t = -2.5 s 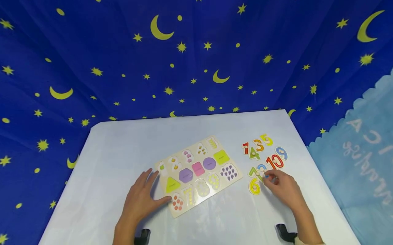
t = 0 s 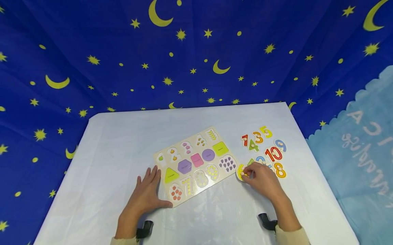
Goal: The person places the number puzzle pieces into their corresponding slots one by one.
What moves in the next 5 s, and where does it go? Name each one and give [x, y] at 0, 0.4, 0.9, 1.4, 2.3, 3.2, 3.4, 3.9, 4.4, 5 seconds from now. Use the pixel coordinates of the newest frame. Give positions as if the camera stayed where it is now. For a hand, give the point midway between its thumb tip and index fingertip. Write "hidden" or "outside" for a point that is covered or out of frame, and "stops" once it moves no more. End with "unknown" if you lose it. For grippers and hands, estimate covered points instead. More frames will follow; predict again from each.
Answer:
yellow number 6 piece: [242, 173] [236, 172] [229, 172] [225, 172] [217, 175] [210, 180] [210, 182] [205, 183] [199, 184] [191, 188]
right hand: [242, 176] [236, 176] [229, 176] [225, 176] [218, 178] [210, 182] [209, 184] [205, 186] [199, 186] [190, 189]

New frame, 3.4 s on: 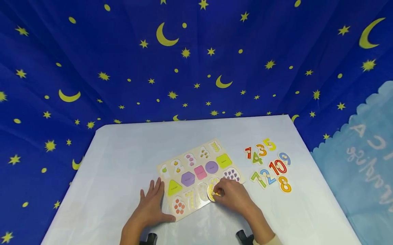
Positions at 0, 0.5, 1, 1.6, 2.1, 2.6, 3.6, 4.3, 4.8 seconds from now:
yellow number 6 piece: [213, 193] [209, 195] [203, 195] [194, 199] [189, 203] [181, 205] stops
right hand: [213, 196] [208, 197] [202, 197] [194, 201] [188, 205] [180, 208] [179, 208] [195, 197] [208, 191]

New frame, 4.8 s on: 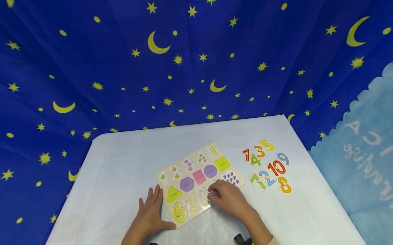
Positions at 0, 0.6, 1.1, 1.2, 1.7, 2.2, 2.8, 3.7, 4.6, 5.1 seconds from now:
right hand: [207, 195] [216, 192] [223, 188] [224, 188] [229, 187] [237, 185] [245, 185] [259, 182] stops

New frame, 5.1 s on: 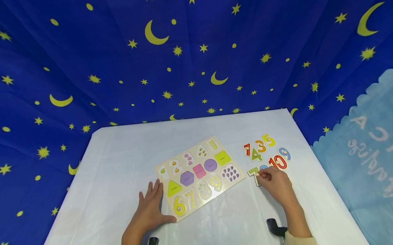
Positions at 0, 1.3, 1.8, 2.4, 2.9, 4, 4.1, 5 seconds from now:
green number 7 piece: [255, 176] [244, 176] [233, 178] [220, 180] [210, 184] [195, 193] [193, 194] [189, 198]
right hand: [258, 177] [246, 177] [235, 179] [222, 182] [213, 185] [197, 192] [195, 194] [192, 197]

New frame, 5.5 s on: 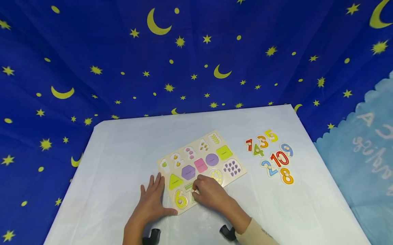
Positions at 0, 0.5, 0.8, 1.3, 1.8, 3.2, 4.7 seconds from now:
right hand: [193, 192] [195, 191] [200, 189] [214, 183] [226, 181] [259, 175] [289, 173]

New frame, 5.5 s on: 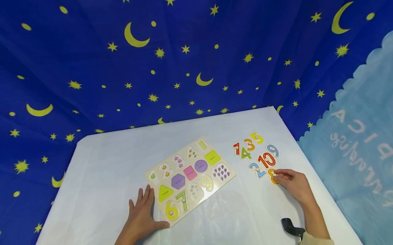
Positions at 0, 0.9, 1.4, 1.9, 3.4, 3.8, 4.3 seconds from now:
orange number 8 piece: [274, 176] [274, 177] [272, 178] [265, 178] [238, 179] [228, 179] [220, 180]
right hand: [273, 174] [273, 176] [270, 177] [264, 177] [238, 180] [228, 180] [219, 181]

